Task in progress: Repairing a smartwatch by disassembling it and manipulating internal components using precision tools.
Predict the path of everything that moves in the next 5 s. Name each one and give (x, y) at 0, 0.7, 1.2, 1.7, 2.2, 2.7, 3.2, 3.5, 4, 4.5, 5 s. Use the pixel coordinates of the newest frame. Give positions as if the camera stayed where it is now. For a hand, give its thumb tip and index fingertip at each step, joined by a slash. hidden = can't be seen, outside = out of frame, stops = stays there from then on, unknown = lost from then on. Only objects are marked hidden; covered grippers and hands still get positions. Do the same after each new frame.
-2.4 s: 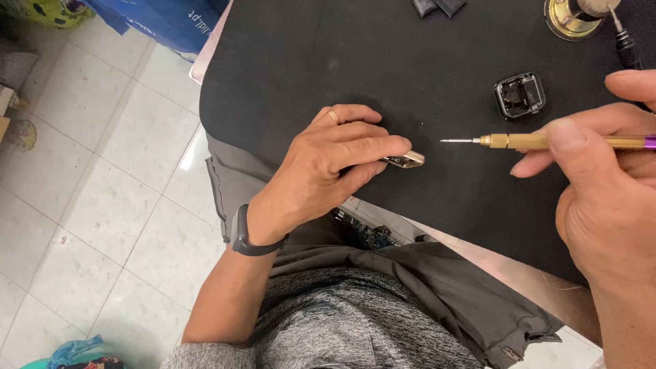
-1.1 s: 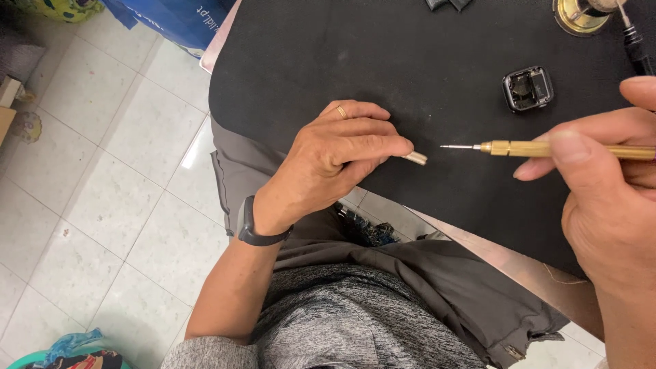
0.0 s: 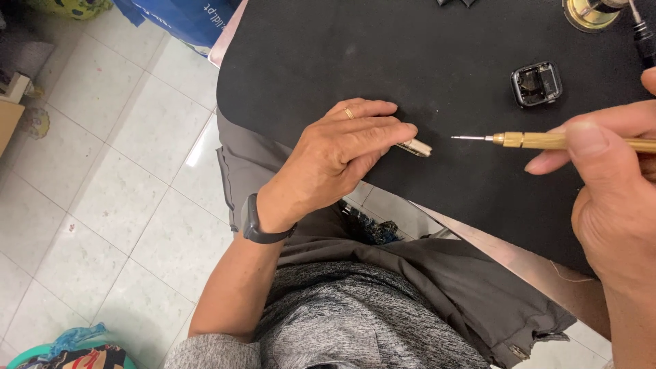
open gold smartwatch case: (413, 147) (413, 141) (415, 139) (417, 147) (417, 154) (414, 146) (417, 137) (421, 139) (425, 135) stops
gold precision screwdriver with purple cap: (562, 141) (563, 140) (554, 149) (558, 147) (561, 144) (563, 141) (566, 130) (576, 126) (568, 125) (565, 126) (583, 125)
left hand: (389, 143)/(410, 129) (382, 140)/(409, 118) (381, 138)/(409, 118) (389, 149)/(411, 132) (395, 159)/(412, 142) (395, 148)/(408, 129) (405, 158)/(415, 110) (417, 158)/(416, 120) (420, 152)/(415, 115) (421, 151)/(414, 116) (404, 151)/(416, 117)
right hand: (590, 124)/(556, 154) (589, 122)/(574, 133) (574, 130)/(621, 89) (585, 132)/(551, 155) (591, 125)/(558, 136) (592, 121)/(559, 135) (595, 114)/(552, 146) (606, 108)/(564, 146) (594, 104)/(603, 86) (593, 107)/(579, 112) (611, 106)/(634, 82)

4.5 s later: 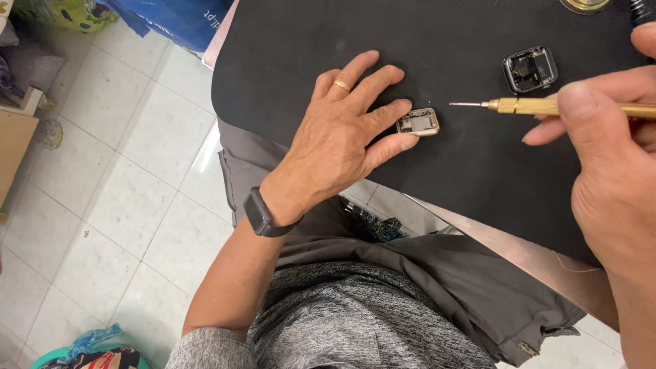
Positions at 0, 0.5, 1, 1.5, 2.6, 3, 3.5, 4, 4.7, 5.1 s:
open gold smartwatch case: (418, 123) (420, 128) (417, 129) (406, 143) (370, 77) (360, 80) (362, 86) (354, 85) stops
gold precision screwdriver with purple cap: (561, 107) (579, 104) (576, 102) (569, 103) (581, 98) (572, 99) (584, 113) (574, 110) stops
left hand: (413, 140)/(407, 106) (397, 142)/(408, 106) (422, 160)/(428, 91) (396, 144)/(395, 129) (358, 95)/(375, 60) (340, 92)/(359, 67) (312, 96)/(359, 81) (325, 92)/(353, 71) (324, 93)/(351, 69) (335, 100)/(350, 65)
right hand: (588, 85)/(575, 91) (606, 82)/(630, 56) (606, 80)/(626, 54) (606, 89)/(555, 133) (615, 84)/(566, 125) (597, 81)/(631, 37) (619, 105)/(586, 114) (599, 102)/(560, 135) (599, 102)/(557, 137) (604, 100)/(568, 126)

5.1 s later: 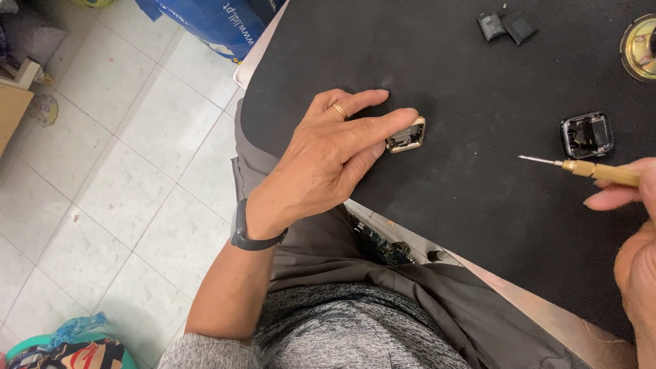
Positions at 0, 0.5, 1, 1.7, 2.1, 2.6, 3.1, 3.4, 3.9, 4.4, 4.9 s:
open gold smartwatch case: (406, 135) (407, 135) (422, 128) (429, 129) (428, 128) (428, 130) (428, 127) (446, 142) (467, 143) stops
gold precision screwdriver with purple cap: (618, 175) (615, 175) (621, 173) (614, 174) (613, 176) (629, 171) outside outside outside outside outside
left hand: (380, 143)/(408, 116) (399, 159)/(410, 113) (423, 150)/(444, 100) (431, 157)/(452, 99) (430, 159)/(454, 100) (416, 154)/(450, 106) (423, 156)/(443, 103) (439, 169)/(462, 125) (638, 48)/outside outside outside
right hand: (652, 171)/(606, 187) (640, 171)/(598, 193) outside/(611, 177) (655, 165)/(601, 182) outside/(609, 181) outside/(617, 183) unknown

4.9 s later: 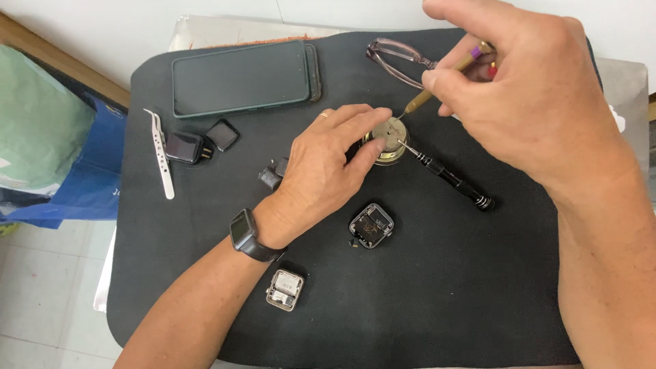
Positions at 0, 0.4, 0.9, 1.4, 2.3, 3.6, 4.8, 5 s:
open gold smartwatch case: (285, 289) (285, 289) (285, 289) (285, 289) (288, 288) (289, 305) (296, 300) (295, 300)
gold precision screwdriver with purple cap: (436, 87) (440, 81) (481, 52) (427, 253) (473, 299) (337, 298) (324, 313) (318, 317)
left hand: (378, 139)/(387, 112) (388, 127)/(393, 115) (376, 126)/(388, 118) (340, 123)/(350, 115) (300, 311)/(273, 277) (277, 307)/(281, 291) (287, 303)/(287, 292) (285, 303)/(286, 291)
right hand: (441, 76)/(424, 17) (438, 71)/(429, 13) (501, 19)/(504, 62) (532, 183)/(536, 201) (460, 294)/(441, 252) (338, 273)/(330, 271) (315, 283)/(300, 284) (314, 288)/(289, 288)

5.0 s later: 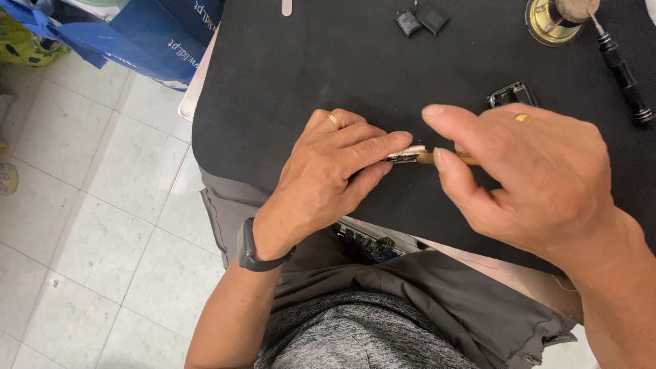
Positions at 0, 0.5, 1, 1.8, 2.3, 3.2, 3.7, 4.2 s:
open gold smartwatch case: (406, 154) (400, 159) (409, 154) (371, 118) (393, 117) (404, 99) (400, 100) (383, 96)
gold precision screwdriver with purple cap: (456, 159) (469, 182) (481, 204) (453, 172) (447, 181) (448, 177) (455, 171) (513, 114)
left hand: (389, 158)/(407, 137) (391, 161)/(404, 143) (396, 150)/(391, 140) (365, 137)/(368, 134) (379, 123)/(378, 135) (386, 113)/(391, 87) (400, 117)/(398, 137) (386, 108)/(383, 140)
right hand: (458, 129)/(438, 117) (412, 136)/(384, 122) (501, 198)/(483, 191) (447, 121)/(424, 111) (422, 130)/(408, 109) (427, 111)/(411, 86) (431, 104)/(417, 95) (537, 25)/(517, 14)

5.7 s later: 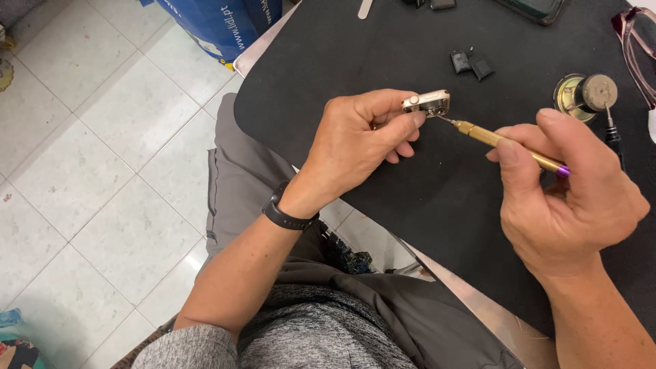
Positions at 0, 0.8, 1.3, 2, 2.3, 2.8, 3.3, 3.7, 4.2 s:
open gold smartwatch case: (426, 104) (425, 104) (428, 108) (429, 111) (429, 111) (433, 110) (431, 104) (436, 118) (421, 142)
gold precision screwdriver with purple cap: (502, 142) (508, 142) (512, 144) (510, 147) (509, 149) (510, 147) (518, 145) (497, 145) (473, 157)
left hand: (419, 117)/(432, 107) (420, 118)/(413, 139) (421, 118)/(433, 114) (416, 119)/(430, 105) (416, 119)/(431, 101) (417, 121)/(434, 111) (414, 118)/(431, 100) (418, 128)/(435, 110) (406, 145)/(427, 126)
right hand: (518, 129)/(547, 116) (519, 132)/(558, 117) (523, 132)/(559, 117) (527, 135)/(557, 121) (526, 139)/(555, 125) (528, 136)/(557, 123) (540, 131)/(566, 118) (520, 131)/(525, 117) (482, 137)/(478, 125)

